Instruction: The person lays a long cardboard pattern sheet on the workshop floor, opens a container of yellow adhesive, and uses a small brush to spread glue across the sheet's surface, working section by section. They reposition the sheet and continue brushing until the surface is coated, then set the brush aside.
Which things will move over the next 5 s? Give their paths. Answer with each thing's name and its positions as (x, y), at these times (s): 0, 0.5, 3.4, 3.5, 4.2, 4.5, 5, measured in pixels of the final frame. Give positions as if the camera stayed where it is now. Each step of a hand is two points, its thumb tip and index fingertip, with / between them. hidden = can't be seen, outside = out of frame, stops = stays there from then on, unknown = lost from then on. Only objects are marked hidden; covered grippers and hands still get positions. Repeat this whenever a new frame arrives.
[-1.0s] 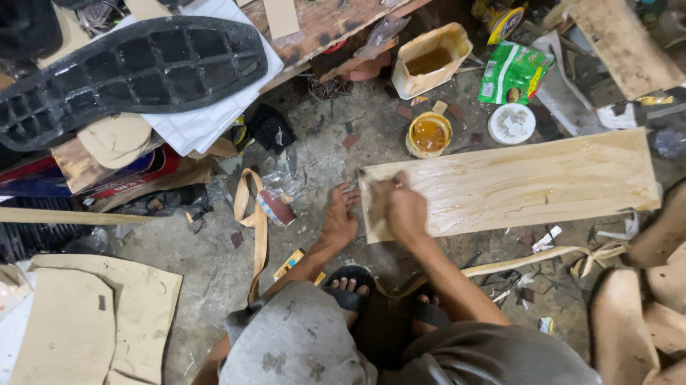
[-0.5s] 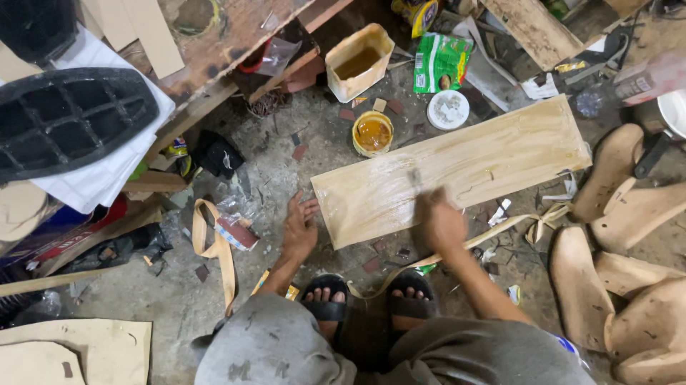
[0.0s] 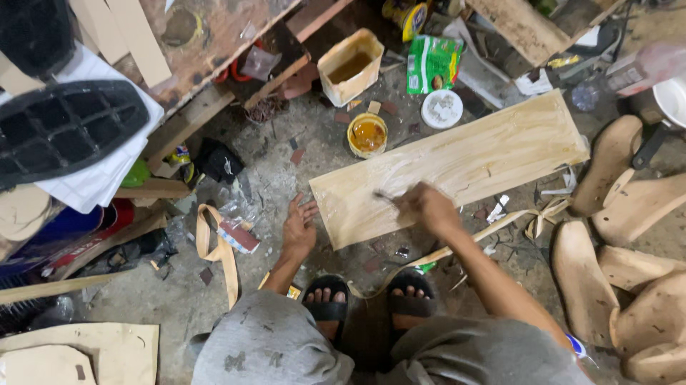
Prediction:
long tan cardboard sheet: (450, 169) (450, 169) outside outside outside stops
small blue-handled brush: (392, 200) (406, 187) hidden (523, 190) (428, 161) (385, 147) (325, 179)
left hand: (308, 221)/(302, 192) (309, 220)/(301, 191) outside outside (379, 178)/(390, 175) (382, 159)/(393, 162) (339, 193)/(345, 196)
right hand: (417, 196)/(416, 191) (432, 191)/(434, 190) unknown

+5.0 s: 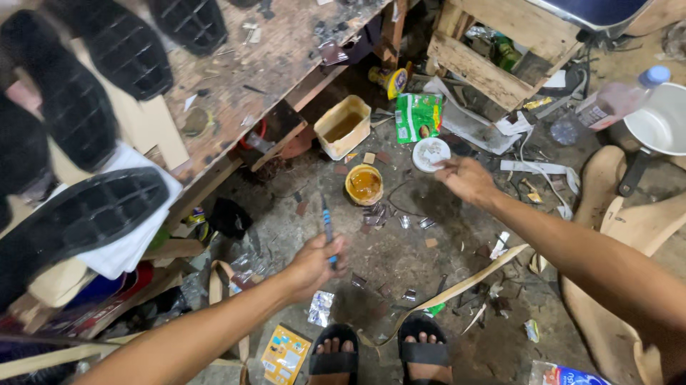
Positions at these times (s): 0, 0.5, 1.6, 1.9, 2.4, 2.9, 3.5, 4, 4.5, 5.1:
small blue-handled brush: (328, 230) (317, 281) (306, 266) (296, 250) (311, 239) (352, 219) (393, 169) (305, 205) hidden hidden
round white lid: (431, 154) (428, 156) (360, 181) stops
left hand: (341, 242)/(348, 244) (312, 295)/(320, 309) (301, 280)/(312, 295) (296, 263)/(307, 262) (317, 243)/(323, 237) (351, 247)/(355, 240) (341, 290)/(351, 285) (317, 220)/(329, 212) outside/(351, 374) outside
right hand: (432, 177)/(433, 169) (423, 176)/(438, 111) (369, 200)/(351, 141) (366, 194)/(354, 138) (364, 212)/(346, 193) (363, 232)/(354, 203) (407, 179)/(397, 148) (332, 233)/(322, 187) (217, 207)/(202, 201) (154, 212)/(131, 199)

